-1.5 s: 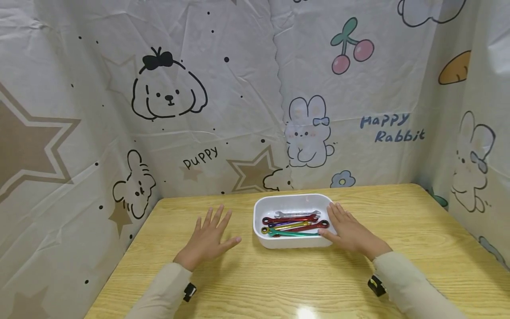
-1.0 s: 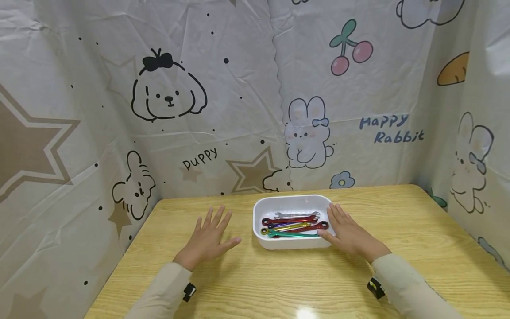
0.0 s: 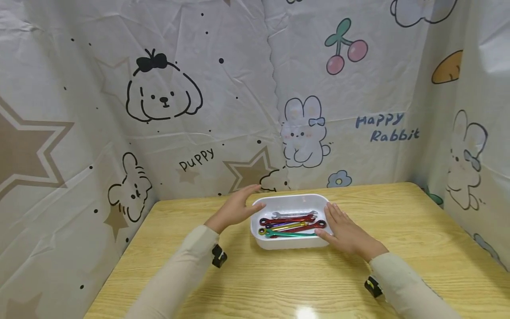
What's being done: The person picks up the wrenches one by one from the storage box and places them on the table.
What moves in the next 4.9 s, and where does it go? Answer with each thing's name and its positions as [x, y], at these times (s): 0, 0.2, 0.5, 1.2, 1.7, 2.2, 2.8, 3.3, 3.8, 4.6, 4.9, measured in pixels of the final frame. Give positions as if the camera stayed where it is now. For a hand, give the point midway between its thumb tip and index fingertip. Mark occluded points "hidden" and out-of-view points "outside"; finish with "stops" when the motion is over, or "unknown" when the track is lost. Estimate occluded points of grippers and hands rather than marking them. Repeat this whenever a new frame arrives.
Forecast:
red combination wrench: [288, 220] [288, 220] [288, 220] [288, 220] [288, 220] [289, 220] [289, 222] [290, 223] [288, 204] [253, 195] [242, 207]
left hand: [263, 194] [273, 193] [279, 199] [285, 217] [283, 219] [283, 221] [283, 221] [285, 221] [284, 205] [253, 199] [243, 211]

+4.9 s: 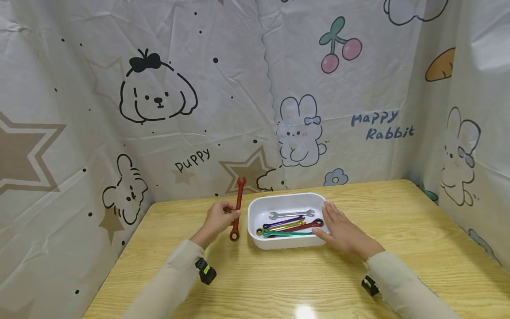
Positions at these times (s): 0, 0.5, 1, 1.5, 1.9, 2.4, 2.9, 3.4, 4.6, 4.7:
red combination wrench: [238, 207] [233, 241] [234, 253] stops
left hand: [240, 211] [235, 241] [236, 254] [235, 257] [235, 258] [235, 260] [235, 258] [247, 226] [290, 192] [292, 194]

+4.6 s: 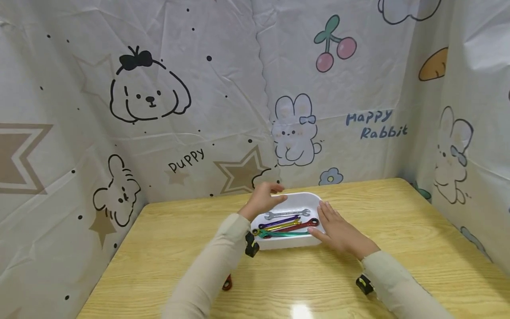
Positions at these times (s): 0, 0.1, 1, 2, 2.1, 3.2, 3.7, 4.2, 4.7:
silver open-end wrench: [287, 214] [287, 214] [287, 214] [287, 214] [287, 214] [286, 215] [286, 215] [286, 209] [270, 193]
left hand: [285, 192] [288, 194] [285, 212] [279, 215] [279, 215] [276, 215] [278, 218] [279, 210] [265, 198]

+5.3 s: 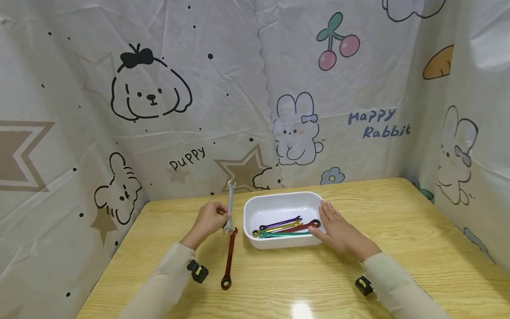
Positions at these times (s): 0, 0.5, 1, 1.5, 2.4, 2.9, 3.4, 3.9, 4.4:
silver open-end wrench: [230, 206] [217, 246] [213, 255] [212, 257] [214, 259] [214, 259] stops
left hand: [230, 214] [217, 248] [212, 258] [211, 261] [209, 261] [210, 262] [211, 252] [240, 219] [267, 205]

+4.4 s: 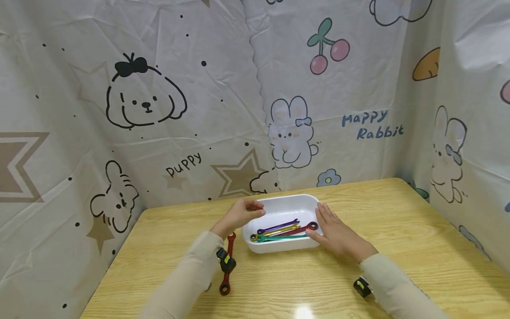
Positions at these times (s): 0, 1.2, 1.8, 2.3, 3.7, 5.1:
purple combination wrench: [278, 226] [278, 226] [278, 226] [280, 225] [279, 220] [251, 200]
left hand: [263, 208] [276, 220] [277, 225] [274, 227] [276, 221] [252, 202]

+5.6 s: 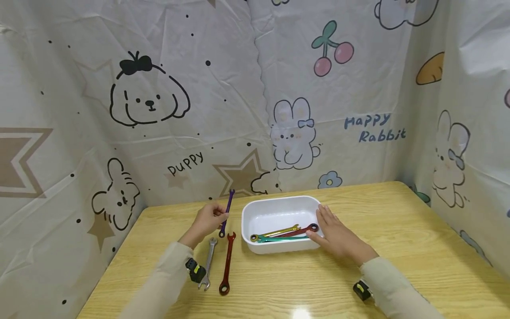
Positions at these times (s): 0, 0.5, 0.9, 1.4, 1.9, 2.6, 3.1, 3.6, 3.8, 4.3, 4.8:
purple combination wrench: [227, 213] [201, 243] [191, 258] stops
left hand: [228, 213] [203, 241] [193, 255] [193, 259] [192, 260] [191, 261] [192, 261] [191, 261] [193, 258] [222, 222] [255, 222]

